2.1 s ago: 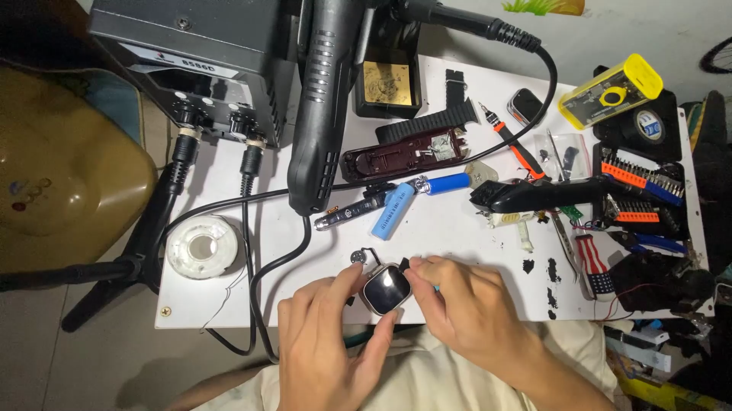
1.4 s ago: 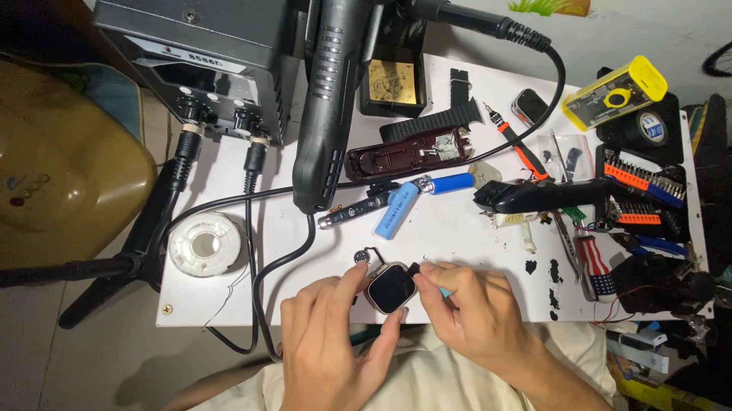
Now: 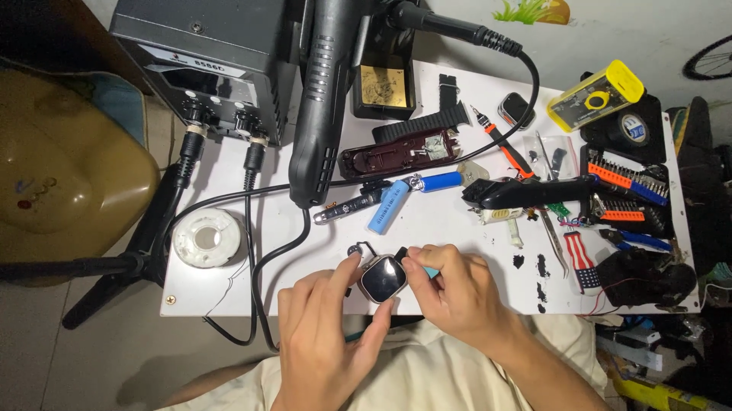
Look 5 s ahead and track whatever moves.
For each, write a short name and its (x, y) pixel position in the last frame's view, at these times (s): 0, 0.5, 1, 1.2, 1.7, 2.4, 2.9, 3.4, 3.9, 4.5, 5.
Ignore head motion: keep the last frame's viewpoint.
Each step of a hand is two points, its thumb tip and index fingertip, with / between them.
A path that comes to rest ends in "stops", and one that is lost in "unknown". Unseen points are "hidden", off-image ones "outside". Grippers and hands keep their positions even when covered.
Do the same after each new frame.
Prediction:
teal pry tool with metal blade: (428, 271) (429, 270) (423, 299) (416, 291) (411, 289) (409, 293) (404, 286) (405, 297) (405, 296) (402, 294) (394, 295)
left hand: (391, 298)/(357, 259) (352, 297)/(335, 257) (362, 301)/(339, 245) (358, 301)/(341, 246) (367, 297)/(356, 288) (367, 289)/(356, 289) (368, 286)/(354, 296) (361, 285)/(351, 296) (357, 285)/(363, 248) stops
right hand: (408, 265)/(421, 256) (409, 269)/(423, 260) (421, 278)/(415, 284) (404, 282)/(408, 283) (400, 282)/(405, 285) (398, 288)/(404, 289) (393, 286)/(404, 291) (395, 288)/(403, 293) (394, 290)/(401, 292) stops

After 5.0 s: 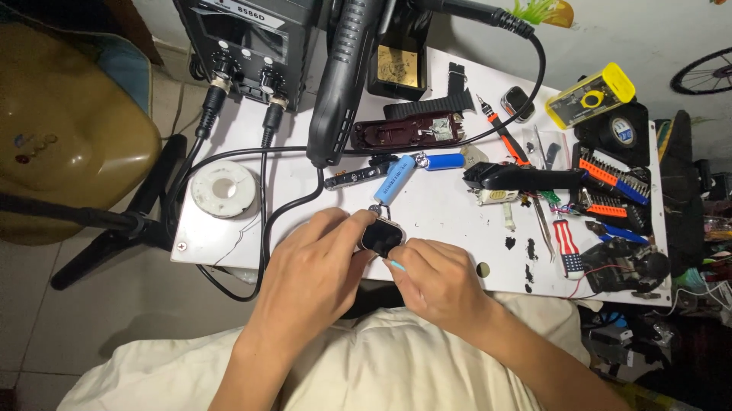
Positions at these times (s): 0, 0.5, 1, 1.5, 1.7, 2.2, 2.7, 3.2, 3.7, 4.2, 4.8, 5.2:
teal pry tool with metal blade: (395, 265) (404, 279) (419, 262) (415, 254) (413, 256) (408, 255) (413, 262) (410, 259) (411, 254) (409, 256) (402, 255) (408, 269)
left hand: (361, 253)/(369, 216) (362, 250)/(365, 219) (371, 248)/(367, 218) (369, 249)/(370, 205) (369, 249)/(369, 207) (368, 251)/(377, 210) (365, 249)/(375, 217) (371, 253)/(375, 214) stops
right hand: (391, 259)/(397, 262) (397, 258)/(397, 255) (399, 262)/(407, 255) (405, 254)/(410, 253) (404, 253)/(410, 256) (404, 253)/(409, 257) (403, 258)/(408, 259) (402, 256)/(406, 259) (407, 253)/(407, 256) (401, 257)/(408, 257) (399, 257)/(407, 256) (416, 253)/(404, 257)

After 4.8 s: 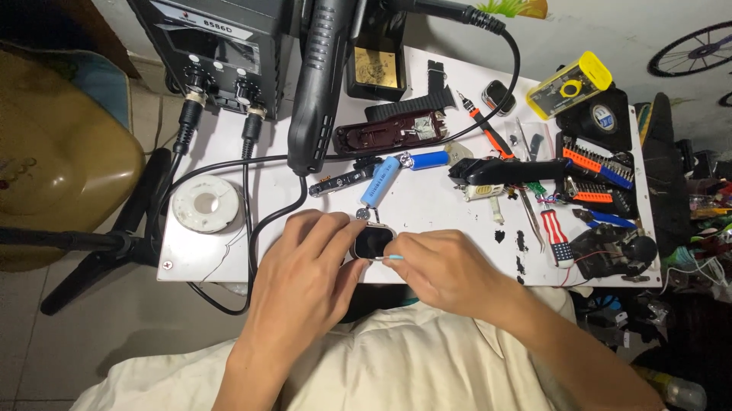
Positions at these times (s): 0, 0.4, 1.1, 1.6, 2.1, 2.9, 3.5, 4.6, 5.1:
teal pry tool with metal blade: (392, 258) (399, 271) (396, 264) (399, 257) (395, 265) (391, 266) (387, 257) (406, 249) (409, 242)
left hand: (361, 257)/(362, 223) (364, 256)/(361, 224) (365, 256)/(360, 225) (365, 256)/(361, 224) (354, 260)/(356, 227) (356, 260)/(356, 227) (354, 260)/(357, 229) (352, 266)/(353, 245) (376, 265)/(373, 219)
right hand: (389, 261)/(397, 259) (406, 255)/(394, 260) (409, 252)/(391, 257) (389, 255)/(389, 257) (410, 253)/(391, 258) (410, 259)/(386, 260) (377, 249)/(376, 261) (405, 252)/(391, 261) (430, 235)/(398, 218)

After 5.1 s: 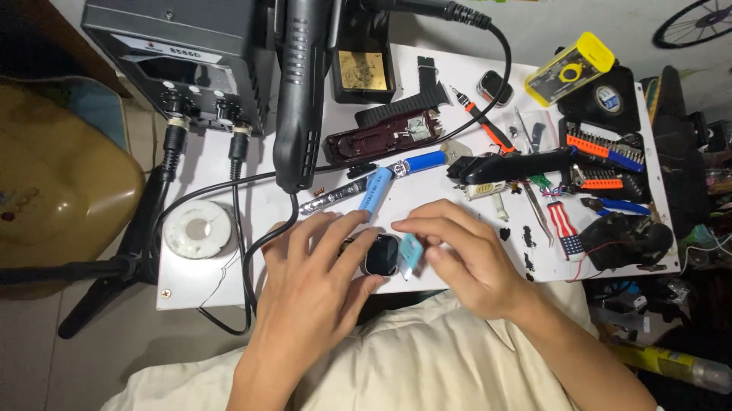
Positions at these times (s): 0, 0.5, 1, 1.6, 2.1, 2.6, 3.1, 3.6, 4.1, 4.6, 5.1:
smartwatch body with black screen: (381, 256) (380, 261) (378, 263) (378, 263) (378, 263) (377, 264) (383, 273) stops
teal pry tool with metal blade: (411, 253) (406, 244) (401, 249) (408, 254) (412, 248) (409, 248) (388, 250) (392, 249) (396, 237) (390, 249) (387, 246)
left hand: (379, 278)/(372, 231) (389, 284)/(368, 239) (392, 281)/(363, 247) (392, 282)/(364, 250) (391, 284)/(362, 251) (390, 285)/(360, 252) (399, 298)/(375, 237) (388, 295)/(370, 257) stops
right hand: (432, 245)/(398, 229) (407, 244)/(403, 211) (406, 252)/(387, 242) (415, 266)/(404, 249) (421, 253)/(408, 238) (408, 259)/(408, 241) (396, 260)/(387, 245) (396, 259)/(415, 251) (390, 247)/(415, 245) (394, 258)/(415, 256) (394, 255)/(410, 247)

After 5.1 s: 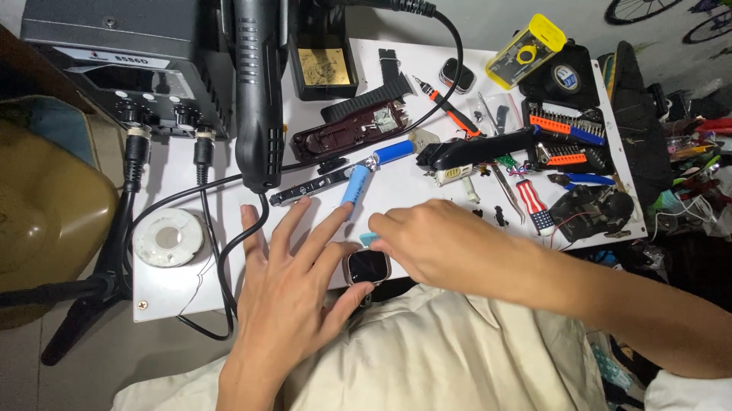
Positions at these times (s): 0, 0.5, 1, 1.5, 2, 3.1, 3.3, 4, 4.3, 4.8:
smartwatch body with black screen: (367, 267) (364, 261) (368, 262) (364, 255) stops
teal pry tool with metal blade: (368, 239) (387, 229) (416, 223) (407, 235) (405, 239) (410, 263) (413, 264) (409, 244) (404, 246) (401, 245)
left hand: (372, 285)/(350, 255) (362, 279)/(355, 235) (394, 278)/(341, 249) (376, 278)/(347, 229) (370, 268)/(348, 237) (362, 271)/(364, 282) (347, 266)/(366, 283) (347, 262)/(333, 275) (375, 273)/(347, 232) (379, 268)/(347, 235)
right hand: (376, 247)/(391, 238) (378, 242)/(407, 247) (401, 229)/(416, 231) (396, 236)/(407, 251) (394, 242)/(408, 252) (400, 267)/(419, 273) (402, 268)/(423, 276) (395, 248)/(416, 255) (393, 248)/(414, 255) (389, 247)/(411, 254)

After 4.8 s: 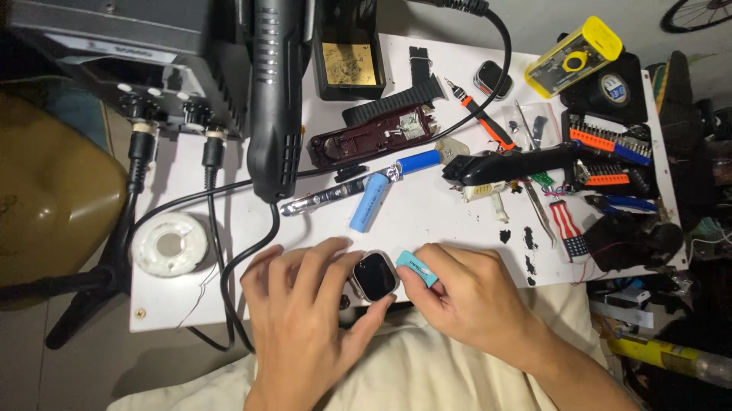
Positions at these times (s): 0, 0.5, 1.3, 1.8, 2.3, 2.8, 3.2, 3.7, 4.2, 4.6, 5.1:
teal pry tool with metal blade: (416, 268) (413, 266) (413, 262) (416, 257) (411, 258) (412, 252) (409, 248) (400, 260) (402, 250) (397, 247) (385, 244)
left hand: (390, 295)/(357, 254) (388, 295)/(354, 261) stops
right hand: (402, 269)/(427, 279) (406, 266)/(432, 282) (405, 262)/(430, 277) (407, 258)/(428, 273) (403, 259)/(428, 275) (407, 255)/(419, 268) (403, 252)/(412, 262) (395, 258)/(413, 274) (396, 252)/(408, 264) (392, 248)/(406, 265) (382, 243)/(401, 264)

